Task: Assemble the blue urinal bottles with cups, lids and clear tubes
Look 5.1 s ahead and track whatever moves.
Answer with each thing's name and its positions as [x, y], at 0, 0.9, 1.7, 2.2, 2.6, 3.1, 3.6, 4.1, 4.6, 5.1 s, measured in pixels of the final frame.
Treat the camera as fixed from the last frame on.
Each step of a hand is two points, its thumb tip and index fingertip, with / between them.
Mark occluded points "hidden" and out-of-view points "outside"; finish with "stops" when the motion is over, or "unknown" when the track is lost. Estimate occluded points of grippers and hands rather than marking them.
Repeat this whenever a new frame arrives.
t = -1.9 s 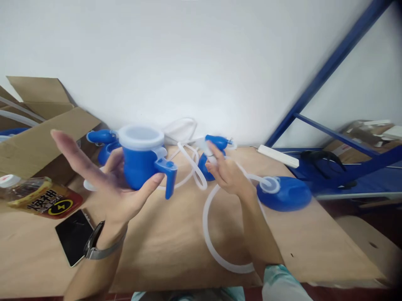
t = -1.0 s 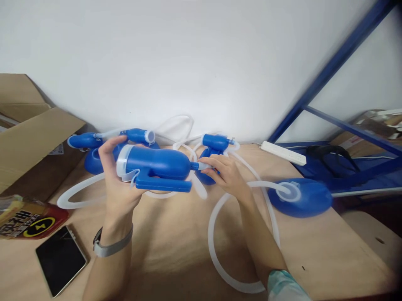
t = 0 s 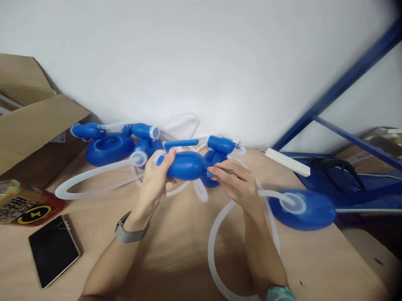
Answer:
blue urinal cup with handle: [183, 166] [175, 168] [171, 169] [160, 150] [171, 157] [173, 161] [176, 159] [173, 158] [176, 160] [182, 158]
clear corrugated tube: [212, 263] [220, 274] [233, 292] [238, 299] [233, 295] [231, 294] [232, 299] [233, 294] [230, 295] outside
left hand: [179, 148]/[171, 158] [178, 165]/[161, 152] [172, 159]/[154, 156] [153, 140]/[148, 142] [166, 147]/[155, 146] [176, 157]/[156, 150] [180, 166]/[157, 150] [174, 155]/[156, 149] [175, 157]/[159, 150] [185, 165]/[168, 149]
right hand: [214, 175]/[201, 173] [204, 178]/[199, 173] [209, 182]/[201, 172] [215, 175]/[209, 168] [210, 164]/[198, 169] [207, 169]/[201, 174] [207, 166]/[201, 175] [210, 164]/[203, 175] [204, 166]/[205, 180] [212, 169]/[210, 180]

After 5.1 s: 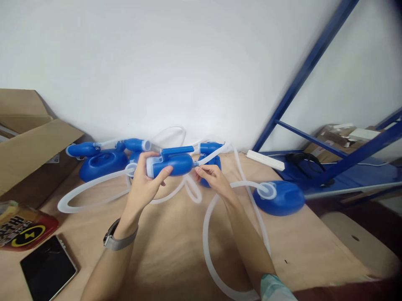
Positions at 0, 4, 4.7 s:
blue urinal cup with handle: [172, 165] [257, 149] [257, 149]
clear corrugated tube: [208, 258] [295, 175] [295, 175]
blue urinal bottle: [102, 166] [91, 162] [29, 71]
blue urinal cup with handle: [82, 150] [79, 142] outside
clear corrugated tube: hidden [162, 149] [140, 87]
blue urinal bottle: [135, 159] [135, 159] [132, 171]
clear cup lid: hidden [54, 141] outside
left hand: [173, 165]/[159, 155] [93, 152]/[66, 142] [22, 63]/outside
right hand: [194, 167]/[195, 178] [190, 251]/[184, 242] [138, 182]/[144, 161]

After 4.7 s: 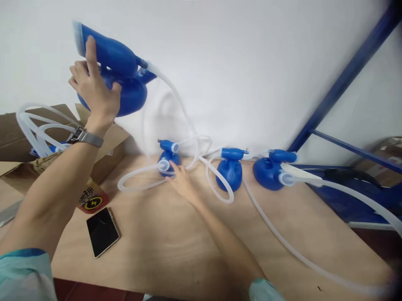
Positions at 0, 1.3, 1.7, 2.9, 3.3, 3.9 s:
blue urinal bottle: [121, 94] [59, 119] [69, 117] hidden [176, 189] [171, 208]
blue urinal cup with handle: [108, 54] [89, 100] [101, 101] hidden hidden [207, 198]
clear corrugated tube: [179, 100] [122, 148] [126, 156] hidden [283, 252] [303, 267]
blue urinal bottle: [169, 163] [175, 157] [175, 146] [172, 160] stops
blue urinal cup with handle: [168, 145] [173, 141] [174, 128] [174, 142] hidden hidden
clear corrugated tube: [120, 186] [138, 147] [149, 133] [114, 177] [120, 164] [120, 164]
clear bottle lid with tab: hidden hidden hidden hidden [221, 174] [210, 211]
clear cup lid: [78, 38] [67, 91] [82, 91] hidden hidden hidden
left hand: [116, 89]/[81, 38] [103, 123]/[91, 96] [103, 116]/[99, 94] unknown
right hand: [167, 176]/[173, 159] [177, 142]/[178, 136] [183, 130]/[186, 122] [164, 163]/[166, 151] [221, 170]/[209, 166] [294, 284]/[270, 214]

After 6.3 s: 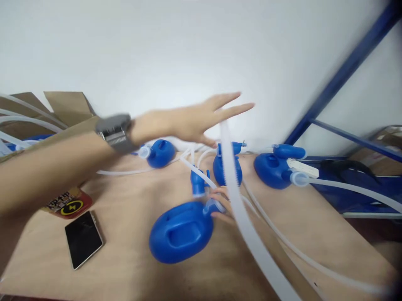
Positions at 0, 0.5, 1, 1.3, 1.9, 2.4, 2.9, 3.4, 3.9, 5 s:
blue urinal bottle: [181, 232] [175, 211] [172, 222] [171, 222] [173, 218] [166, 210] [167, 209] [166, 208] [167, 208] [166, 218]
blue urinal cup with handle: [198, 181] [198, 181] [195, 166] [207, 165] [230, 173] [208, 178] [208, 176] [220, 177] hidden [194, 177]
clear corrugated tube: [248, 230] [249, 242] [318, 220] [344, 145] [354, 249] [312, 267] [322, 272] [341, 265] hidden [331, 244]
clear bottle lid with tab: [215, 206] [207, 197] [208, 199] [209, 196] [206, 193] [200, 195] [199, 193] [199, 193] [200, 195] [191, 191]
clear cup lid: [199, 196] hidden hidden hidden [213, 164] hidden hidden hidden hidden hidden
left hand: [219, 134]/[215, 114] [189, 184]/[185, 178] [201, 178]/[201, 162] [206, 172]/[206, 156] [176, 209]/[186, 196] [190, 197]/[184, 197] [191, 194]/[181, 196] [187, 193]/[189, 191] [190, 190]/[198, 188] [191, 211]/[195, 194]
right hand: [211, 211]/[208, 197] [203, 199]/[201, 188] [204, 206]/[204, 191] [208, 164]/[212, 157] [236, 175]/[243, 166] [205, 180]/[218, 168] [205, 179]/[218, 167] [221, 177]/[232, 168] unknown

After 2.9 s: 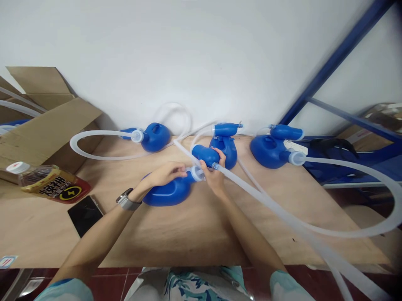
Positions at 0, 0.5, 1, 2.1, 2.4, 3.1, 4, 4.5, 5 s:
blue urinal bottle: [166, 189] [165, 189] [166, 188] [166, 197] [159, 193] [158, 184] [154, 178] [139, 171] [130, 177]
blue urinal cup with handle: [205, 156] [217, 156] hidden [191, 157] [191, 157] [191, 157] [191, 157] [191, 157] [212, 173]
clear corrugated tube: [301, 230] [318, 223] hidden [312, 208] [325, 204] [315, 227] stops
clear bottle lid with tab: [197, 173] [196, 173] [198, 174] [192, 171] [207, 173] [210, 195] stops
clear plastic ring: hidden hidden hidden hidden [188, 172] [186, 170] [208, 186] [181, 181] [182, 174]
left hand: [189, 174]/[179, 177] [184, 174]/[187, 172] [187, 171]/[195, 169] [189, 190]/[192, 175] [181, 185]/[186, 175] [180, 181]/[187, 166] [174, 169]/[176, 157] [160, 156]/[156, 146] [150, 162]/[150, 151]
right hand: [202, 161]/[214, 149] [217, 157]/[228, 148] unknown

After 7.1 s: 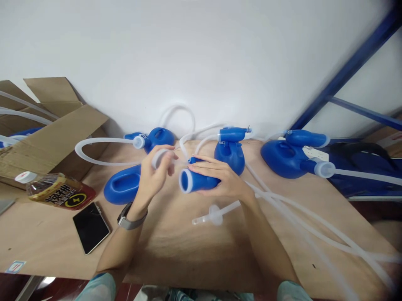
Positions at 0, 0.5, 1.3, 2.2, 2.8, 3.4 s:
blue urinal cup with handle: [200, 180] [207, 171] [203, 178] [207, 169] [209, 176] [192, 164]
clear corrugated tube: [320, 237] [323, 234] [325, 236] [315, 218] [336, 235] [343, 246]
clear cup lid: [161, 159] [177, 175] hidden [180, 178] stops
clear plastic ring: [185, 181] [192, 172] [186, 180] [155, 158] stops
left hand: [169, 151]/[172, 149] [181, 175]/[179, 165] [193, 192]/[176, 195] [158, 161]/[161, 160] [169, 163]/[172, 157] [195, 172]/[187, 154]
right hand: [198, 188]/[187, 167] [204, 179]/[195, 160] [204, 186]/[188, 173] [201, 170]/[200, 156] [217, 189]/[212, 167] [213, 167]/[205, 155]

